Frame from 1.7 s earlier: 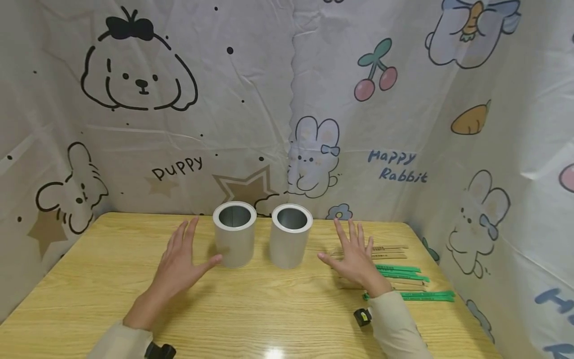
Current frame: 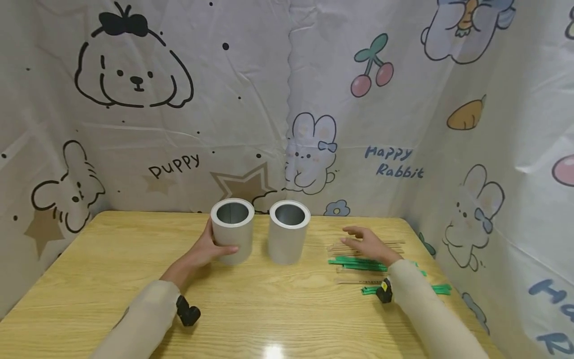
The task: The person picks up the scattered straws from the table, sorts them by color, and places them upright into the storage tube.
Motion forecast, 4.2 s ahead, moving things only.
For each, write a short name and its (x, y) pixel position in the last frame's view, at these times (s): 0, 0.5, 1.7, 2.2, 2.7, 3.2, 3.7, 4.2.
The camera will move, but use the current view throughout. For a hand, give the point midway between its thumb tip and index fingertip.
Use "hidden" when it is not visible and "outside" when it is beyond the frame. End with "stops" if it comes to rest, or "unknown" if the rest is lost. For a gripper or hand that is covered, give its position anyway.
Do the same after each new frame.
brown paper-wrapped straw: (374, 242) (374, 243) (346, 195) (270, 181) (250, 213) stops
brown paper-wrapped straw: (366, 248) (366, 248) (366, 248) (366, 248) (366, 248) (366, 247) (348, 211) (301, 156)
right hand: (340, 232) (349, 238) (341, 187) (284, 171) (312, 196) (355, 243) (348, 215) (299, 155)

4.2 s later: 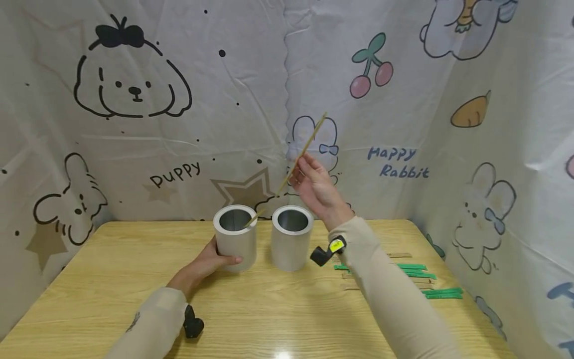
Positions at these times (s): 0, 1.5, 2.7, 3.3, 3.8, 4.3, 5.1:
brown paper-wrapped straw: (299, 160) (254, 206) stops
brown paper-wrapped straw: (374, 256) (370, 257) (258, 169) (241, 203) stops
brown paper-wrapped straw: (382, 277) (382, 277) (382, 277) (382, 277) (382, 277) (383, 277) (337, 172)
right hand: (298, 159) (363, 254) (259, 168) (295, 195) (342, 242) (367, 274) (334, 165)

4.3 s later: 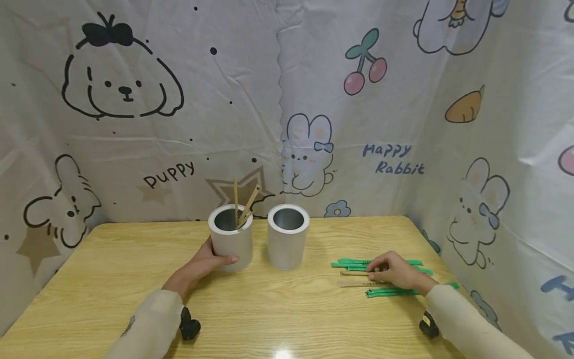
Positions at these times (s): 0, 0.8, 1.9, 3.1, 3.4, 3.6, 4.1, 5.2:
brown paper-wrapped straw: (379, 274) (332, 170) (245, 211) stops
brown paper-wrapped straw: (382, 285) (382, 285) (382, 285) (376, 272) (351, 225) (328, 191) (262, 177) (228, 213)
right hand: (363, 271) (328, 163) (314, 206) (368, 266) (348, 225) (325, 193) (267, 175) (286, 210)

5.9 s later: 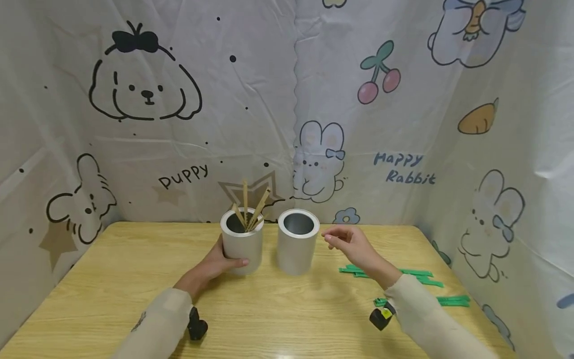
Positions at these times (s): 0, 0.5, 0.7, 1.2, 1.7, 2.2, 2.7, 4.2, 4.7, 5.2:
left hand: (240, 241) (238, 240) (235, 239) (230, 244) (226, 247) (233, 259) (257, 265) (290, 240) (290, 243) (291, 245)
right hand: (322, 235) (337, 246) (340, 250) (350, 256) (355, 259) (366, 267) (371, 269) (376, 259) (377, 264) (378, 266)

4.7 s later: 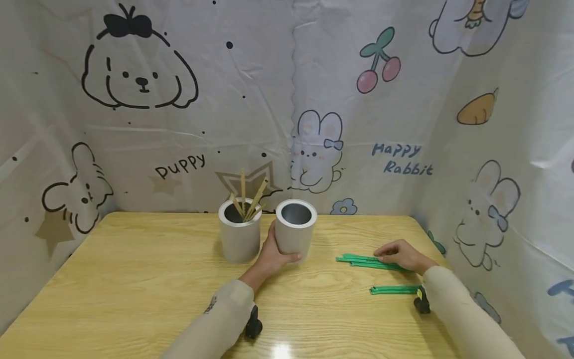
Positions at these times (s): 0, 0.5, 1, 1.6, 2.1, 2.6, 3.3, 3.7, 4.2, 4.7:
green wrapped straw: (384, 259) (382, 259) (385, 222) (343, 170) (290, 196) stops
green wrapped straw: (379, 263) (379, 263) (379, 263) (379, 263) (379, 263) (382, 263) (382, 261) (381, 198) (343, 171) (304, 199)
right hand: (373, 255) (374, 256) (376, 214) (341, 171) (348, 218) (380, 261) (380, 258) (374, 206) (335, 181) (336, 216)

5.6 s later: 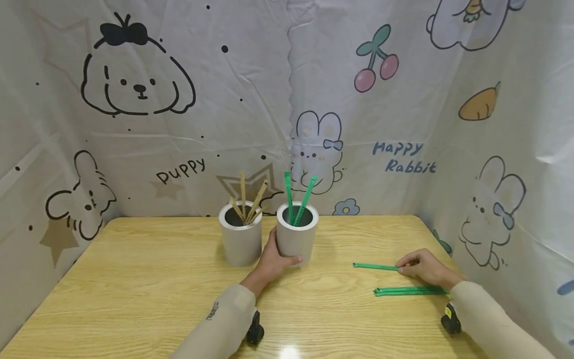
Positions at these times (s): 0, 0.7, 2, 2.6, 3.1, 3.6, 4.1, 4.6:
green wrapped straw: (398, 268) (362, 168) (300, 202) stops
green wrapped straw: (421, 289) (421, 289) (421, 289) (421, 289) (396, 216) (337, 177) (312, 201) (312, 201)
right hand: (393, 266) (352, 180) (391, 265) (400, 285) (388, 213) (341, 172) (324, 205) (361, 245)

